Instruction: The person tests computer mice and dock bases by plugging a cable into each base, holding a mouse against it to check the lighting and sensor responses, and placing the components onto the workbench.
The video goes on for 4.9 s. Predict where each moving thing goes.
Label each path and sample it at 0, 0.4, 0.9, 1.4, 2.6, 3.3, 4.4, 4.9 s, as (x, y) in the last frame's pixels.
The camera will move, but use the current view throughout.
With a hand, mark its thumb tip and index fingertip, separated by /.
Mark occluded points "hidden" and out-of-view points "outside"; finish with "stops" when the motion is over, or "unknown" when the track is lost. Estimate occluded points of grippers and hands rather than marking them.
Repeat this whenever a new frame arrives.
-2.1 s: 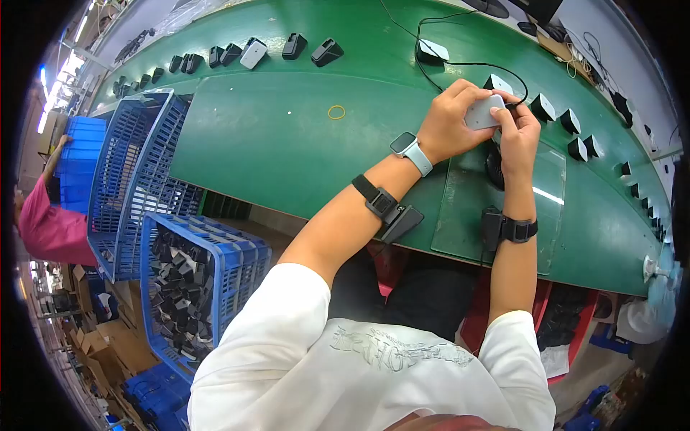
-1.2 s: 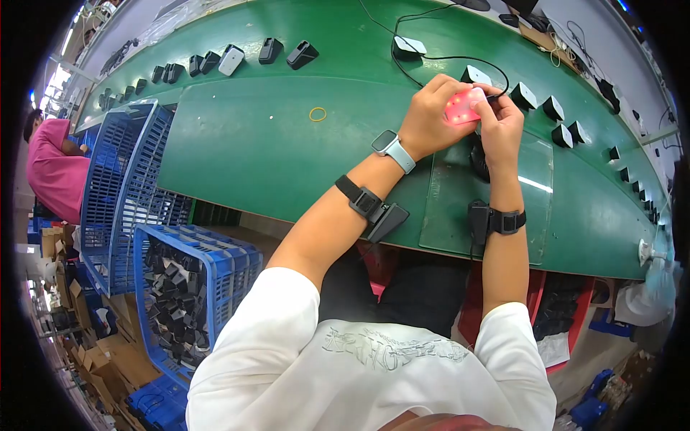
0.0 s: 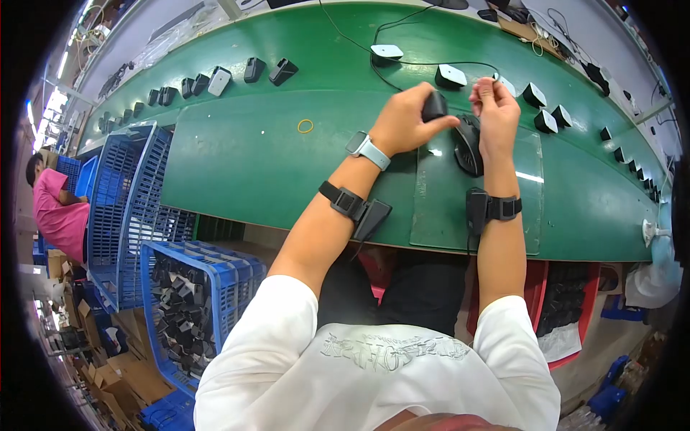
black dock base with white underside: (433, 106) (374, 84) (325, 71) stops
black dock base with white underside: (386, 54) (386, 54) (433, 83) (425, 100) (398, 90) (442, 106) (446, 108) (440, 104)
black computer mouse: (468, 147) (468, 147) (468, 147) (468, 147) (466, 142) (465, 97) (471, 97) (462, 93)
thin black cable: (464, 62) (474, 61) (456, 67) (437, 71) (396, 47) (401, 60) (396, 63) (399, 68)
left hand: (459, 126)/(431, 107) (366, 50)/(336, 41) (442, 94)/(439, 72) (458, 121)/(449, 85) (418, 75)/(409, 80) (446, 100)/(446, 80) (453, 100)/(444, 81) (429, 89)/(453, 90)
right hand: (484, 77)/(474, 83) (483, 76)/(482, 75) (471, 81)/(464, 78) (458, 86)/(450, 86) (457, 149)/(461, 113) (458, 90)/(478, 68) (474, 89)/(491, 72) (444, 97)/(489, 71)

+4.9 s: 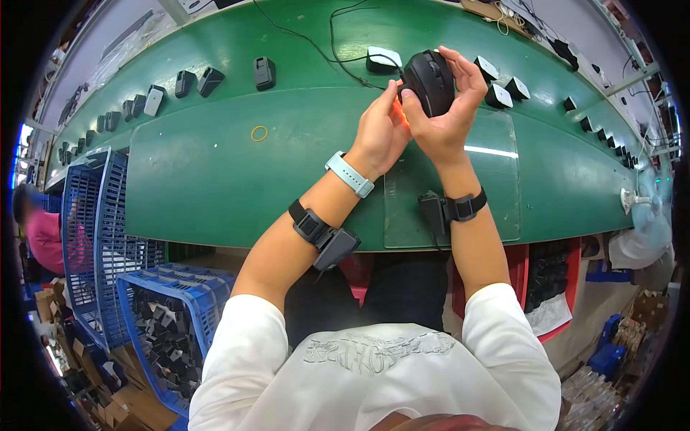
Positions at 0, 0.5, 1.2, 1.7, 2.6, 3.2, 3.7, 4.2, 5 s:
black dock base with white underside: (403, 95) (376, 71) (402, 98) (412, 96) (400, 86) (328, 69) (275, 63) stops
black dock base with white underside: (383, 60) (383, 60) (383, 60) (383, 60) (383, 60) (383, 60) (400, 83) (400, 90) (369, 80)
black computer mouse: (429, 83) (427, 108) (430, 137) (430, 137) (430, 137) (430, 137) (430, 137) (430, 137) (423, 129)
thin black cable: (354, 59) (351, 31) (403, 43) (394, 48) (394, 42) (443, 46) (416, 53) (407, 53) (358, 46)
left hand: (390, 80)/(416, 78) (393, 72)/(384, 62) (419, 104)/(409, 77) (418, 106)/(411, 79) (411, 90)/(404, 73) (325, 56)/(293, 36) (404, 93)/(404, 66) (417, 97)/(407, 67) (391, 80)/(365, 67)
right hand: (408, 88)/(459, 56) (424, 102)/(426, 79) (407, 94)/(406, 80) (413, 91)/(408, 79) (419, 74)/(410, 69) (456, 61)/(450, 61) (435, 68)/(430, 62) (427, 71)/(419, 68) (413, 118)/(419, 82)

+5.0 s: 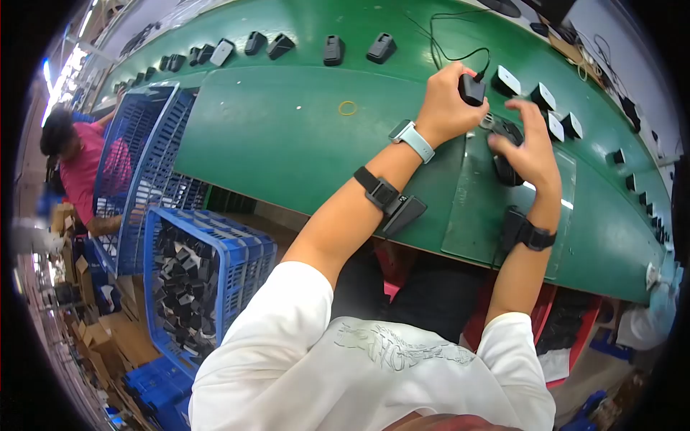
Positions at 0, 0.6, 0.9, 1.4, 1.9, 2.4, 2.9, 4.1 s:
black dock base with white underside: (471, 91) (503, 111) (505, 113) (515, 125) (514, 121) (505, 104) (505, 94) (520, 108)
black computer mouse: (507, 151) (527, 111) (529, 114) (538, 118) (536, 118) (525, 116) (513, 164) (513, 164)
thin black cable: (467, 56) (461, 56) (467, 59) (469, 67) (468, 73) (471, 60) (486, 53) (500, 63)
left hand: (489, 98)/(469, 78) (509, 112)/(501, 93) (507, 107)/(506, 97) (511, 133)/(511, 104) (508, 140)/(514, 116) (485, 82)/(498, 96) (481, 75)/(486, 82) (490, 84)/(497, 93)
right hand: (499, 138)/(512, 107) (538, 107)/(541, 85) (546, 108)/(547, 89) (534, 113)/(566, 96) (510, 121)/(569, 102) (513, 114)/(531, 87) (492, 108)/(510, 89) (500, 105)/(508, 102)

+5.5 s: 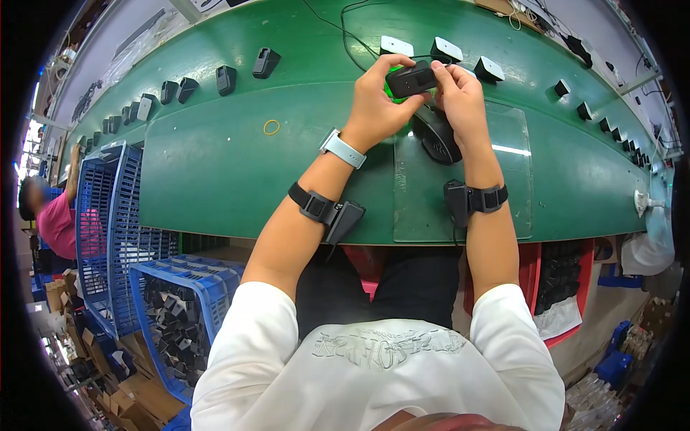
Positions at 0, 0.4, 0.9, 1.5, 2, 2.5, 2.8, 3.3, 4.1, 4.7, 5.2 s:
black dock base with white underside: (410, 81) (407, 80) (341, 67) (293, 65) stops
black dock base with white underside: (396, 47) (396, 47) (396, 47) (399, 39) (398, 82) (392, 90) (395, 83) (390, 82) (411, 92) (423, 93) (411, 95)
black computer mouse: (437, 136) (437, 136) (437, 136) (437, 136) (437, 136) (437, 136) (437, 136) (437, 136) (447, 81) (445, 84) (438, 83)
thin black cable: (415, 57) (416, 55) (437, 52) (435, 28) (414, 45) (408, 48) (411, 42) (404, 43) (381, 49) (370, 46) (368, 59)
left hand: (424, 96)/(410, 63) (418, 92)/(414, 60) (347, 72)/(329, 57) (395, 52)/(391, 31) (405, 87)/(396, 68) (417, 100)/(403, 75) (411, 99)/(400, 69) (408, 93)/(396, 67) (412, 80)/(410, 70) (429, 99)/(410, 72) (417, 111)/(425, 83)
right hand: (434, 63)/(432, 78) (428, 65)/(425, 78) (459, 57)/(453, 67) (447, 60)/(446, 61) (432, 66)/(427, 64) (428, 69)/(422, 68) (420, 72)/(420, 71) (414, 75)/(420, 71) (462, 65)/(456, 49) (461, 70)/(462, 55) (426, 90)/(482, 52)

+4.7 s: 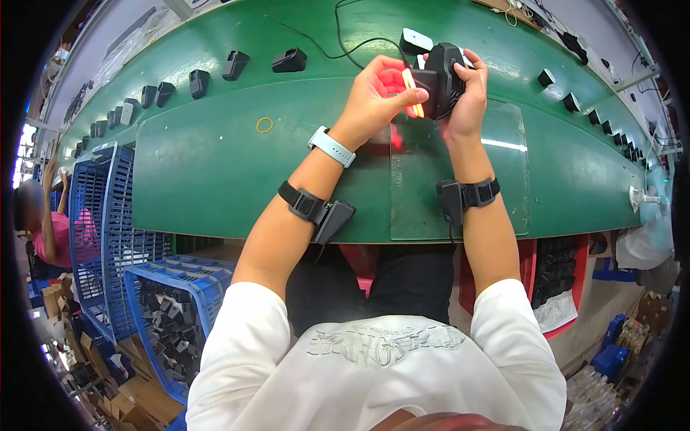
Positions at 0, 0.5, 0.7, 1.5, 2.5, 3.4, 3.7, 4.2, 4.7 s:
black dock base with white underside: (423, 91) (409, 92) (410, 94) (377, 69) (380, 77) (327, 44) (319, 51) stops
black dock base with white underside: (415, 42) (415, 42) (415, 42) (415, 42) (415, 42) (415, 42) (426, 38) (496, 49) (453, 79)
black computer mouse: (443, 81) (436, 81) (436, 80) hidden hidden (451, 125) stops
thin black cable: (367, 42) (364, 55) (364, 58) (387, 30) (394, 31) (469, 34) (448, 22) (439, 41) (425, 37)
left hand: (426, 96)/(407, 68) (414, 108)/(422, 79) (415, 107)/(423, 82) (388, 59)/(392, 63) (389, 62)/(397, 66) (328, 44)/(296, 36) (392, 50)/(391, 25) (426, 66)/(416, 42) (410, 92)/(400, 65)
right hand: (459, 67)/(460, 51) (424, 87)/(482, 50) (421, 90)/(480, 51) (401, 76)/(411, 57) (399, 82)/(405, 64) (484, 49)/(480, 50) (459, 55)/(458, 53) (456, 54)/(446, 55) (432, 64)/(428, 63)

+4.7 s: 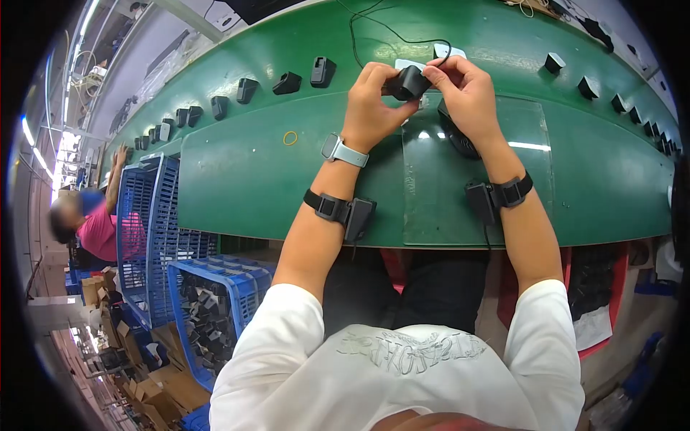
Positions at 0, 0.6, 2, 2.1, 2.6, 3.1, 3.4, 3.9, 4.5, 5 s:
black dock base with white underside: (409, 83) (398, 78) (427, 92) (436, 96) (420, 97) (422, 100) (412, 99) (411, 82) stops
black computer mouse: (459, 131) (459, 131) (463, 80) (462, 81) (440, 87) (445, 83) (435, 85) (474, 113) hidden hidden
thin black cable: (418, 42) (408, 44) (380, 50) (379, 49) (381, 67) (386, 69) (378, 73) (390, 34) (407, 27) (408, 31)
left hand: (416, 99)/(400, 73) (413, 90)/(391, 60) (421, 84)/(428, 75) (434, 97)/(425, 74) (428, 115)/(432, 82) (433, 112)/(436, 84) (434, 114)/(437, 88) (404, 72)/(415, 72) (420, 85)/(414, 69) (425, 88)/(412, 72)
right hand: (429, 68)/(428, 68) (427, 83)/(437, 65) (478, 68)/(473, 37) (472, 72)/(474, 39) (431, 100)/(465, 46) (434, 92)/(456, 45) (427, 97)/(447, 47) (463, 100)/(464, 83) (425, 90)/(429, 65) (426, 94)/(425, 62)

